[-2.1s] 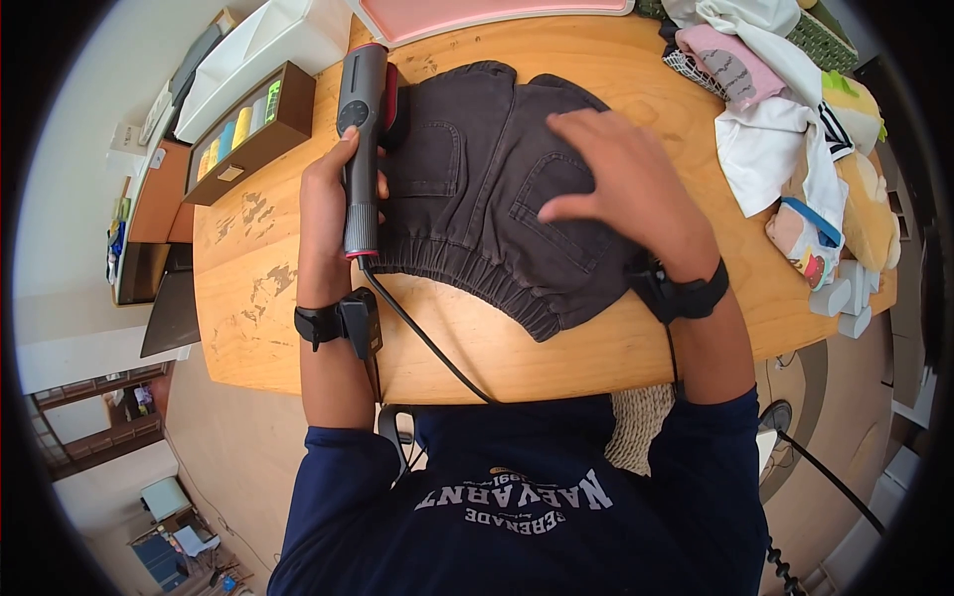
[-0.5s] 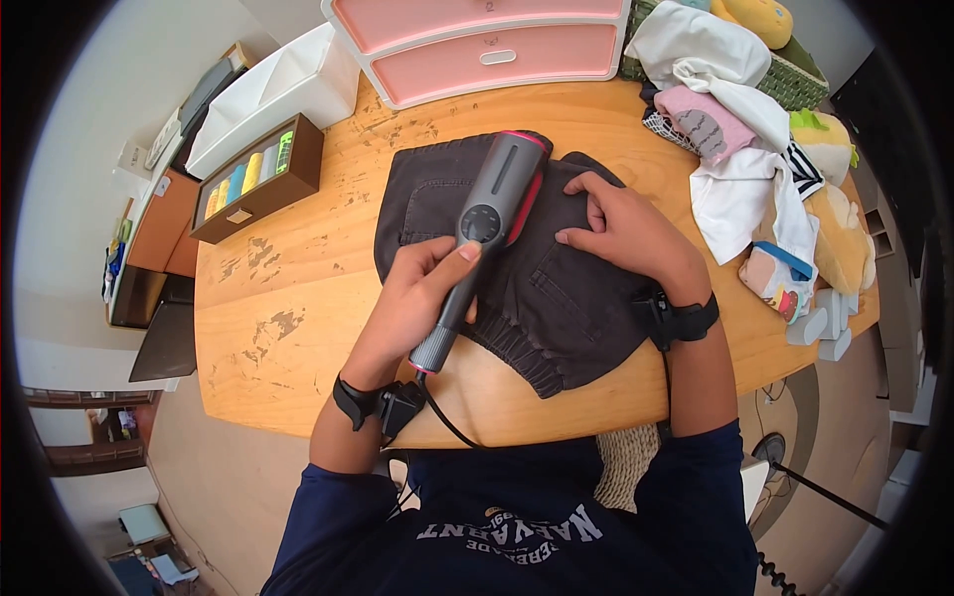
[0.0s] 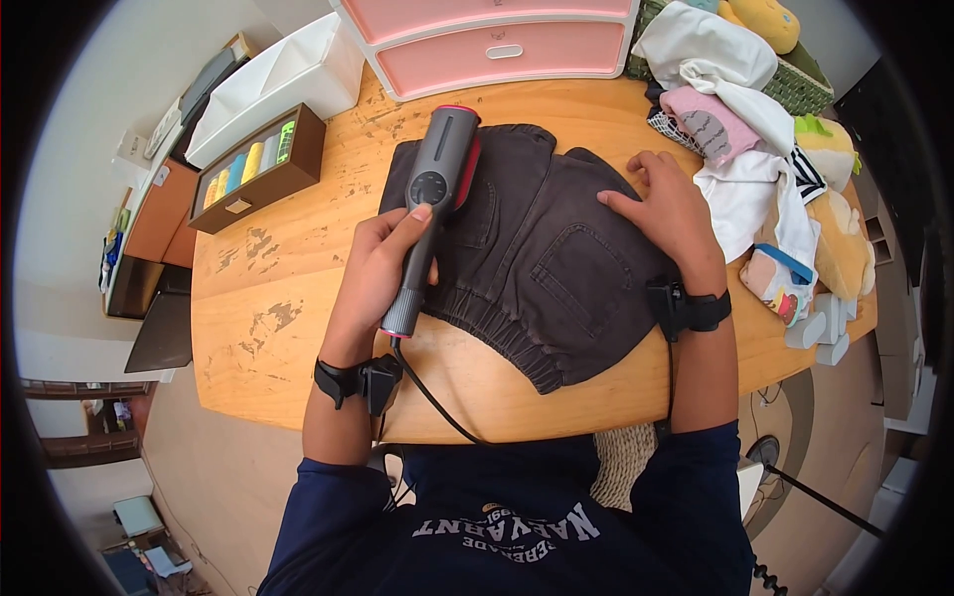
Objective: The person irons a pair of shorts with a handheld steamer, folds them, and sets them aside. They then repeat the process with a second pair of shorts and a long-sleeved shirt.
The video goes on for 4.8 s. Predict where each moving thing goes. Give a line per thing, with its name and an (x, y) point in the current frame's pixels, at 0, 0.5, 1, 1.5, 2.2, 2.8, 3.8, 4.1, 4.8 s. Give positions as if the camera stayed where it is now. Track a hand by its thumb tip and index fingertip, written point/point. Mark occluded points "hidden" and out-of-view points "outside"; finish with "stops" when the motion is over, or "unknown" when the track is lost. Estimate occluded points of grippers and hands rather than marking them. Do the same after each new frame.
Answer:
gray and pink handheld steamer: (428, 201) (391, 190) (377, 188) (472, 234) (497, 249) (487, 241) (405, 202) (428, 215) (507, 274)
dark gray shorts: (519, 247) (523, 247) (532, 253) (519, 260) (529, 268) (524, 259) (519, 285) stops
left hand: (423, 202)/(441, 234) (385, 189)/(407, 219) (369, 187)/(395, 214) (462, 240)/(466, 281) (494, 259)/(490, 297) (484, 251)/(476, 293) (404, 203)/(410, 241) (419, 217)/(424, 261) (501, 289)/(484, 327)
right hand: (610, 191)/(634, 171) (614, 205)/(640, 195) (630, 219)/(656, 209) (568, 242)/(582, 196) (579, 195)/(591, 169) (604, 201)/(618, 174) (561, 247)/(550, 211) (561, 247)/(560, 196) (564, 273)/(582, 199)

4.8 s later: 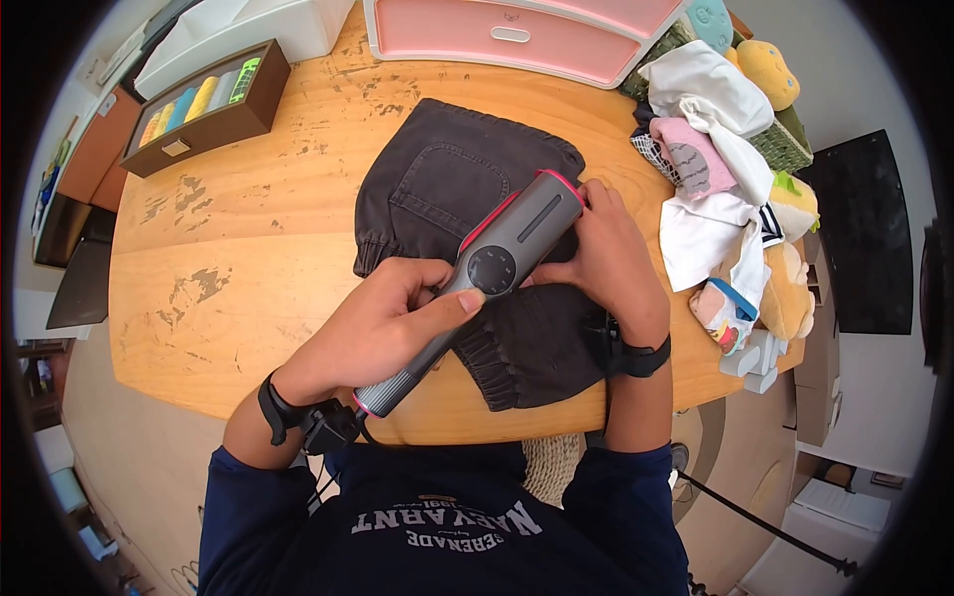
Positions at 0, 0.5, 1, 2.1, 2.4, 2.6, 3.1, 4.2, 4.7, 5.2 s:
gray and pink handheld steamer: (486, 277) (475, 259) (448, 227) (455, 217) (479, 240) (482, 245) (481, 247) (443, 307) (390, 299) (400, 252)
left hand: (479, 294)/(450, 331) (470, 275)/(450, 313) (443, 236)/(427, 280) (431, 225)/(455, 267) (448, 252)/(475, 289) (460, 265)/(475, 290) (467, 262)/(468, 297) (429, 338)/(433, 347) (381, 328)/(388, 353) (390, 272)/(397, 302)
right hand: (529, 278)/(561, 205) (526, 271)/(555, 212) (524, 272)/(533, 202) (517, 278)/(519, 214) (515, 280)/(519, 218) (513, 281)/(521, 228) (510, 282)/(519, 227) (514, 283)/(518, 211) stops

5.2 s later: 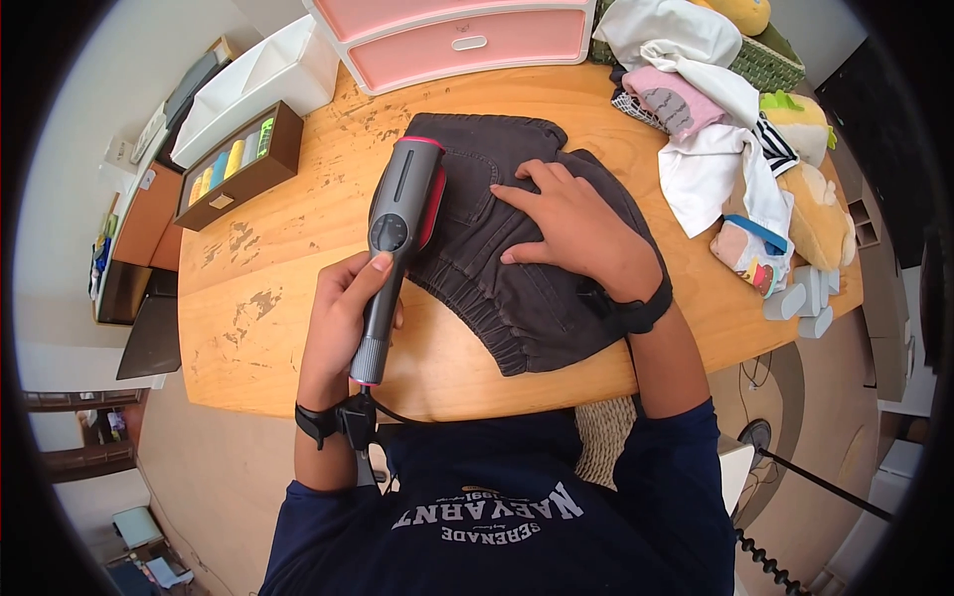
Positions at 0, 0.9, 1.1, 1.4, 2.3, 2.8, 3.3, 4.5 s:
gray and pink handheld steamer: (394, 238) (373, 216) (364, 250) (346, 248) (363, 199) (381, 248) (397, 226) (409, 236)
left hand: (384, 253)/(402, 281) (363, 224)/(384, 250) (357, 264)/(376, 286) (330, 257)/(361, 279) (352, 202)/(380, 227) (362, 255)/(395, 276) (388, 232)/(412, 257) (393, 246)/(425, 269)

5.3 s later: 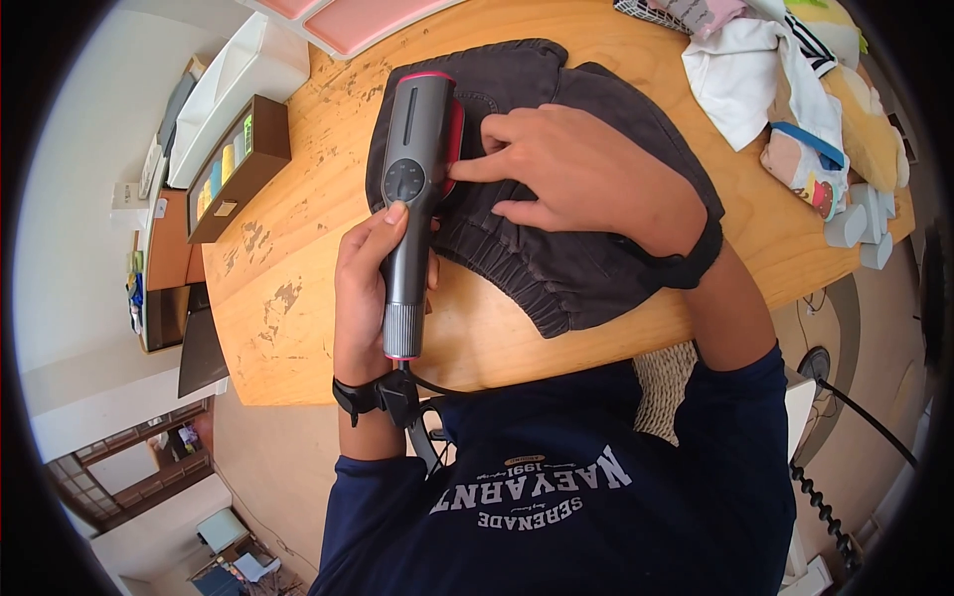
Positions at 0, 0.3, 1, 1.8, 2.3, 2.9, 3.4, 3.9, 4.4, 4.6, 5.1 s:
gray and pink handheld steamer: (410, 191) (416, 180) (422, 179) (422, 179) (421, 178) (417, 183) (418, 182) (421, 181) (443, 196) (451, 195) (454, 194)
left hand: (394, 200)/(435, 225) (398, 185)/(443, 212) (404, 191)/(451, 213) (403, 198)/(442, 210) (405, 202)/(442, 208) (391, 199)/(436, 201) (393, 199)/(441, 206) (403, 198)/(449, 208) (417, 220)/(463, 235) (432, 214)/(473, 235) (435, 218)/(474, 237)
right hand: (508, 205)/(469, 171) (508, 199)/(472, 163) (510, 194)/(478, 162) (509, 192)/(472, 160) (508, 193)/(473, 162) (500, 204)/(472, 165) (504, 202)/(472, 166) (507, 197)/(475, 161) (496, 170)/(510, 160) (496, 142)/(515, 134) (531, 157)/(511, 86)

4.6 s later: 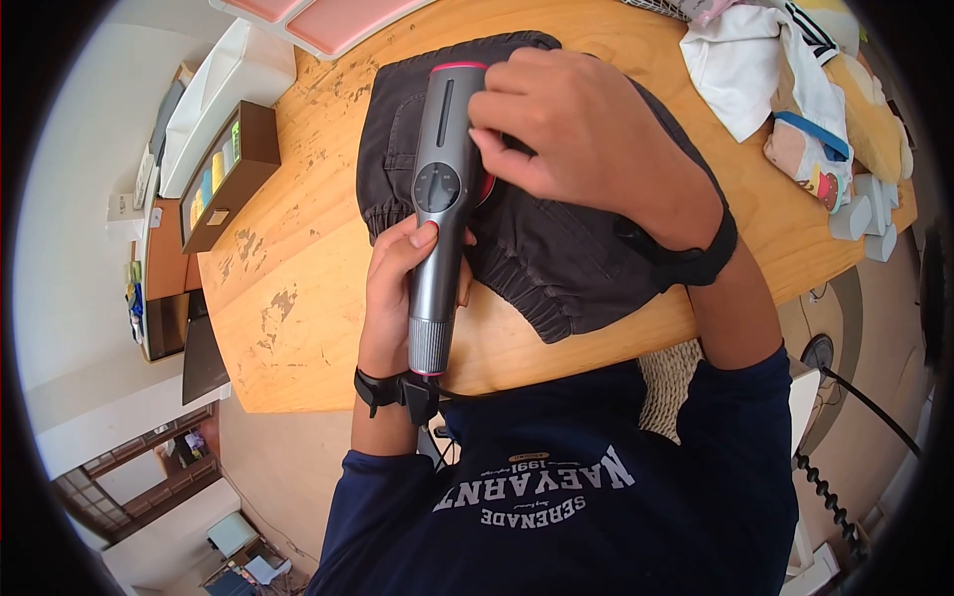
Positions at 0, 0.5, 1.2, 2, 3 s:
right hand: (487, 141)/(507, 132) (526, 154)/(502, 80) (527, 152)/(502, 80) (508, 88)/(491, 55) (507, 74)/(513, 69)

